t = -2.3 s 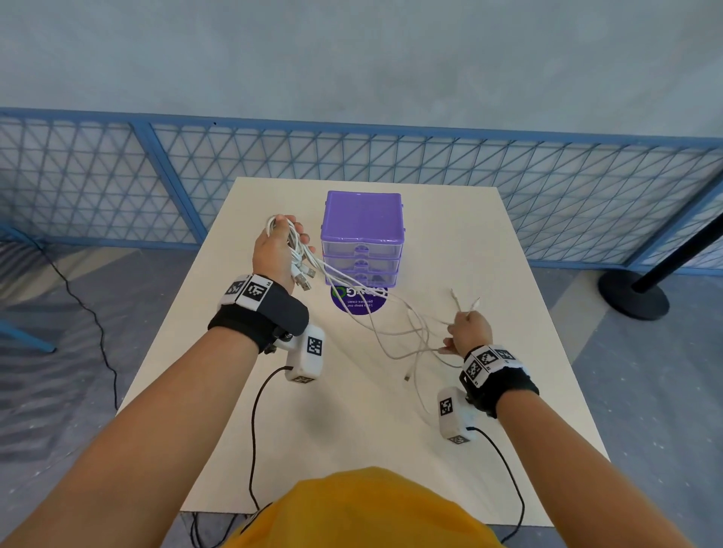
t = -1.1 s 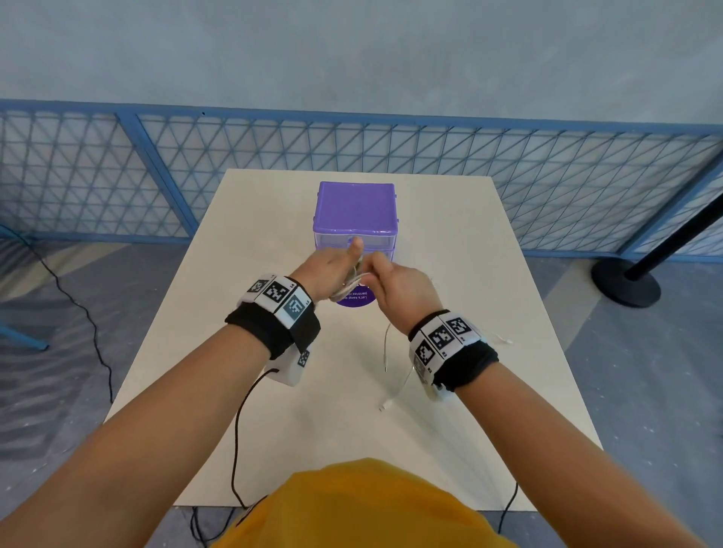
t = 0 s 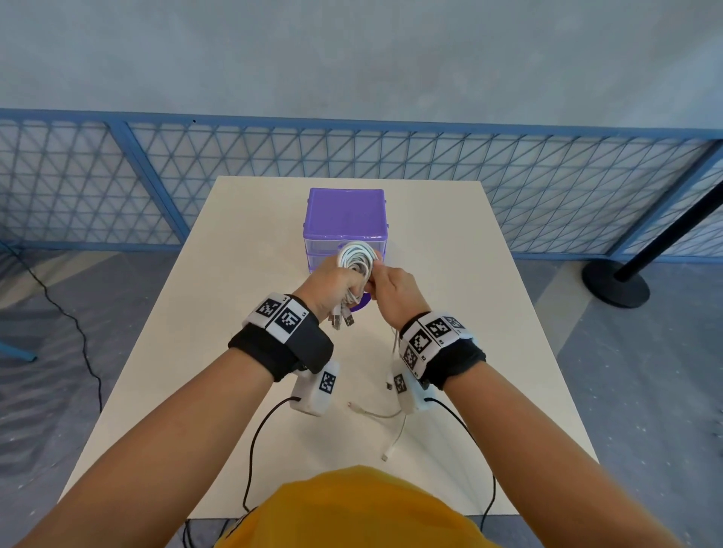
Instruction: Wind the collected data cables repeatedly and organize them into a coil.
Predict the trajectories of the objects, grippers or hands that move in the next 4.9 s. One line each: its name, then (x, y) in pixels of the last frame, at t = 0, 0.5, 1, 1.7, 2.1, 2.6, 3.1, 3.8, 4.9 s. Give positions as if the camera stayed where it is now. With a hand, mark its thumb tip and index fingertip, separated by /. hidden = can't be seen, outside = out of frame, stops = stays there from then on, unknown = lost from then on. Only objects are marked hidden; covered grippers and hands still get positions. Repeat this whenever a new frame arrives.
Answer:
bundle of white data cables: (355, 269) (352, 275) (320, 264) (340, 293) (353, 301) (346, 290) (345, 291) (341, 288) (341, 277)
left hand: (361, 292)/(377, 275) (365, 288)/(376, 261) (328, 257)/(322, 231) (362, 248)/(368, 269) (366, 318)/(377, 306) (346, 312)/(369, 298) (343, 318)/(364, 306) (330, 313)/(352, 298) (343, 306)/(353, 285)
right hand: (375, 260)/(370, 296) (370, 261)/(359, 280) (358, 307)/(358, 324) (363, 289)/(363, 278) (359, 274)/(369, 266) (392, 264)/(395, 267) (396, 251)/(385, 261) (402, 275)/(397, 270) (376, 265)/(383, 268)

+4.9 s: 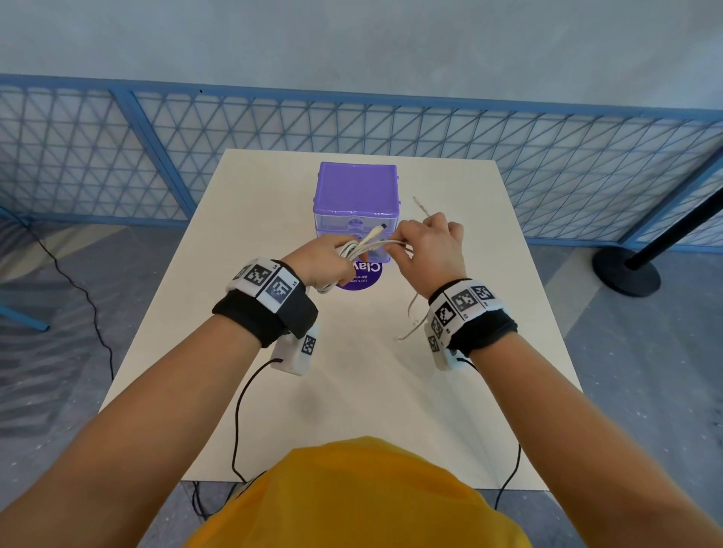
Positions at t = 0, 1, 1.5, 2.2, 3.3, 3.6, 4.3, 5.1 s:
bundle of white data cables: (352, 252) (359, 257) (326, 251) (348, 286) (367, 288) (369, 280) (353, 266) (359, 277)
left hand: (354, 282)/(365, 261) (370, 263)/(370, 236) (323, 234)/(316, 227) (372, 229)/(374, 271) (373, 300)/(393, 286) (382, 286)/(395, 276) (363, 264)/(379, 250) (372, 282)/(385, 275)
right hand: (389, 240)/(396, 244) (373, 248)/(379, 281) (369, 289)/(370, 305) (365, 272)/(365, 260) (383, 256)/(386, 272) (385, 246)/(387, 261) (411, 246)/(413, 229) (388, 255)/(387, 257)

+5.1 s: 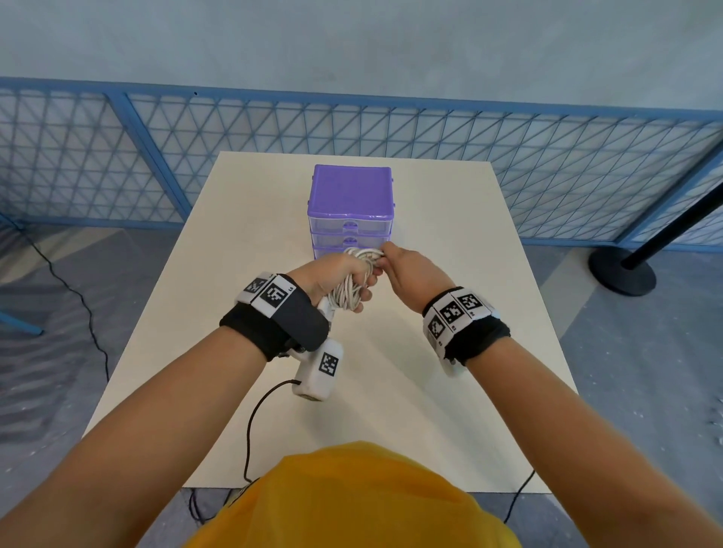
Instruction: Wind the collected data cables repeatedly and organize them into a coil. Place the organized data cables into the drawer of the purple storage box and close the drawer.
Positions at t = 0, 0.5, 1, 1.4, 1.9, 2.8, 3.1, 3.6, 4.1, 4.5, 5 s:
bundle of white data cables: (352, 281) (363, 266) (361, 271) (367, 260) (354, 264) (352, 259) (342, 257) (327, 248) (318, 255) (313, 263) (314, 272)
left hand: (365, 286)/(378, 279) (377, 269)/(383, 265) (375, 271)/(383, 265) (382, 261)/(386, 256) (359, 255)/(363, 235) (361, 255)/(361, 231) (346, 252)/(345, 234) (322, 236)/(320, 221) (316, 244)/(317, 231) (313, 253)/(313, 239) (320, 261)/(318, 249)
right hand: (382, 258)/(381, 261) (381, 248)/(377, 250) (386, 250)/(382, 247) (386, 237)/(384, 244) (364, 243)/(354, 233) (368, 247)/(358, 237) (359, 246)/(347, 243) (356, 236)/(351, 245) (354, 228)/(348, 233) (348, 227)/(343, 232) (366, 244)/(383, 257)

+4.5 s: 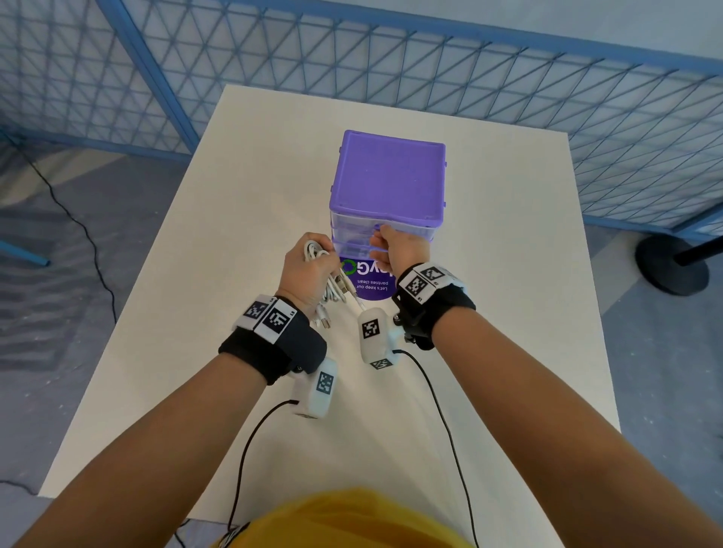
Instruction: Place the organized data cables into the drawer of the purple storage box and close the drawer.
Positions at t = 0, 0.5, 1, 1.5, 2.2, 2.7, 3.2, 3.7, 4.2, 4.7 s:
bundle of white data cables: (331, 281) (331, 303) (343, 308) (367, 281) (380, 297) (381, 315) (385, 325) (384, 331) (393, 352) (385, 384)
clear drawer of purple storage box: (375, 229) (383, 255) (387, 290) (429, 383) stops
left hand: (332, 265)/(334, 252) (341, 286)/(339, 275) (348, 290)/(350, 274) (377, 263)/(380, 242) (398, 277)/(391, 257) (404, 267)/(405, 283) (400, 277)/(406, 249) (387, 263)/(436, 296) (379, 258)/(441, 288) (450, 377)/(441, 366)
right hand: (379, 226)/(373, 235) (402, 262)/(420, 271) (416, 291)/(425, 282) (389, 276)/(389, 248) (344, 318)/(354, 291) (349, 348)/(363, 279) (359, 350)/(375, 271) (376, 357)/(379, 285) (409, 361)/(376, 313) (393, 364)/(367, 332)

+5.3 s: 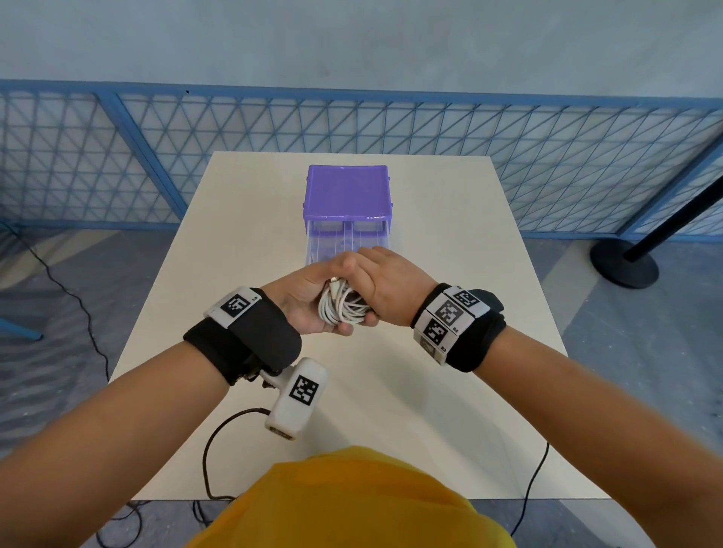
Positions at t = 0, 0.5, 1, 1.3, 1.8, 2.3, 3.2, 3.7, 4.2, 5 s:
bundle of white data cables: (341, 303) (344, 316) (343, 283) (335, 234) (349, 238) (357, 239) (357, 229) (366, 236) stops
left hand: (366, 274)/(382, 292) (366, 317)/(379, 310) (354, 292)/(369, 277) (334, 262)/(341, 249) (345, 256)/(337, 237) (359, 256)/(335, 226) (344, 223)/(344, 226) (346, 225)/(333, 225) (358, 227)/(349, 225) (370, 245)/(361, 224)
right hand: (349, 290)/(333, 266) (348, 290)/(329, 269) (367, 276)/(343, 228) (384, 249)/(367, 212) (370, 235)/(373, 233) (370, 234)/(364, 204) (367, 221)/(363, 210) (371, 218)/(364, 211) stops

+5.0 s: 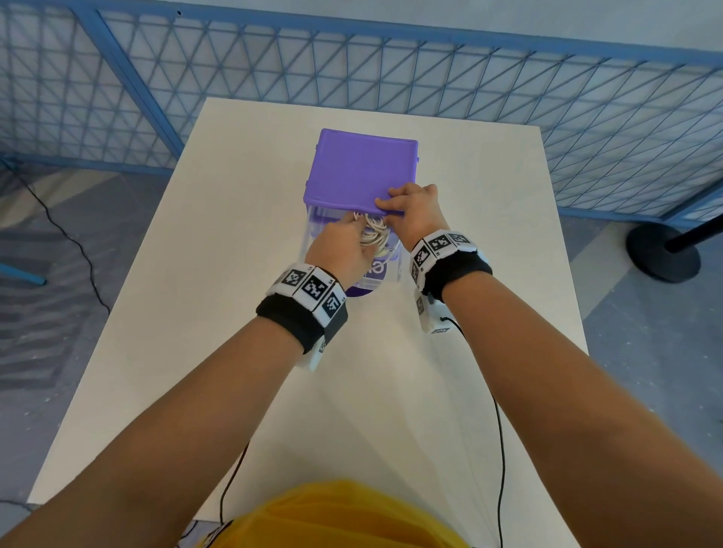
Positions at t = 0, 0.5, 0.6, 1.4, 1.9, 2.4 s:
clear drawer of purple storage box: (355, 251) (355, 251) (355, 251) (354, 231) (353, 219) (355, 211)
left hand: (381, 250)/(372, 221) (384, 237)/(370, 223) (389, 247)/(374, 220) (356, 239)/(343, 239) (360, 224)/(366, 233) (367, 218)/(369, 228)
right hand: (387, 214)/(380, 202) (395, 210)/(384, 202) (397, 210)/(384, 202) (406, 211)/(387, 197) (401, 209)/(389, 200) (404, 202)/(391, 188)

